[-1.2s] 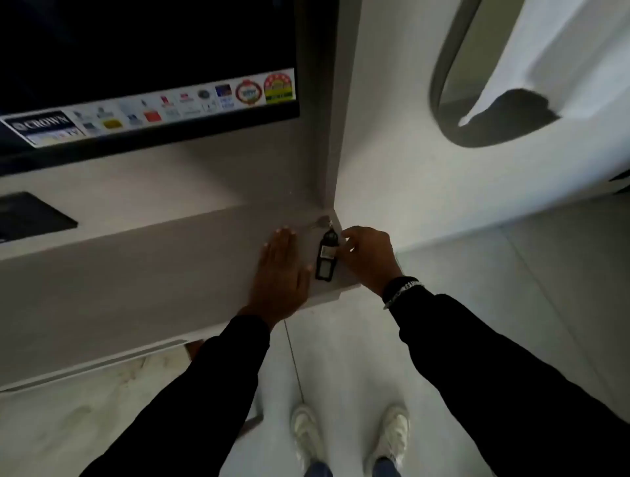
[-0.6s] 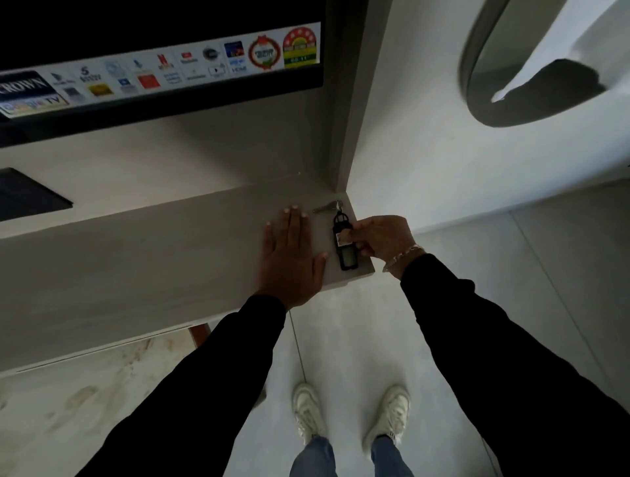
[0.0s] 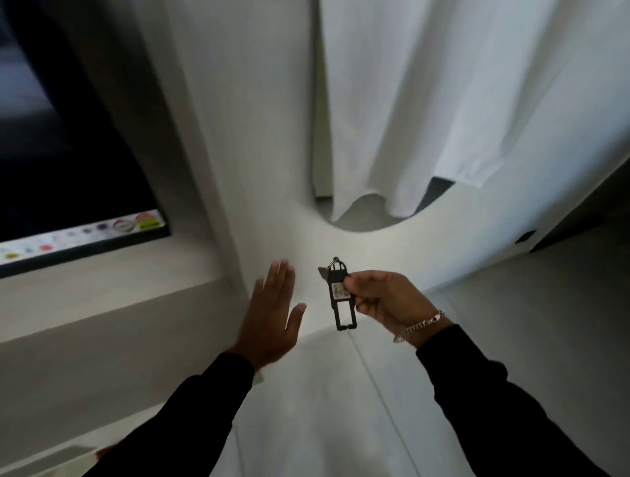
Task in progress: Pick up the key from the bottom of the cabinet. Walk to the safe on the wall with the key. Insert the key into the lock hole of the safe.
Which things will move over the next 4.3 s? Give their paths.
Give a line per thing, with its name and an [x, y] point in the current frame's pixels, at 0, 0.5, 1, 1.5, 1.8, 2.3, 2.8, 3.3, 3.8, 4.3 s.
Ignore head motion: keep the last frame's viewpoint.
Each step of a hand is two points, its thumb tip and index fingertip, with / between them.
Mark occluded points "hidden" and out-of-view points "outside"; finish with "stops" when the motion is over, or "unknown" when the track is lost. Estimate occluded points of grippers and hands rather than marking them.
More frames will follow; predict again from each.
key with black numbered fob: [341, 292] [581, 197] outside outside outside outside outside outside outside outside
left hand: [302, 301]/[290, 266] [506, 194]/[494, 153] outside outside outside outside outside outside stops
right hand: [346, 283]/[344, 282] [599, 189]/[573, 188] outside outside outside outside outside outside outside outside

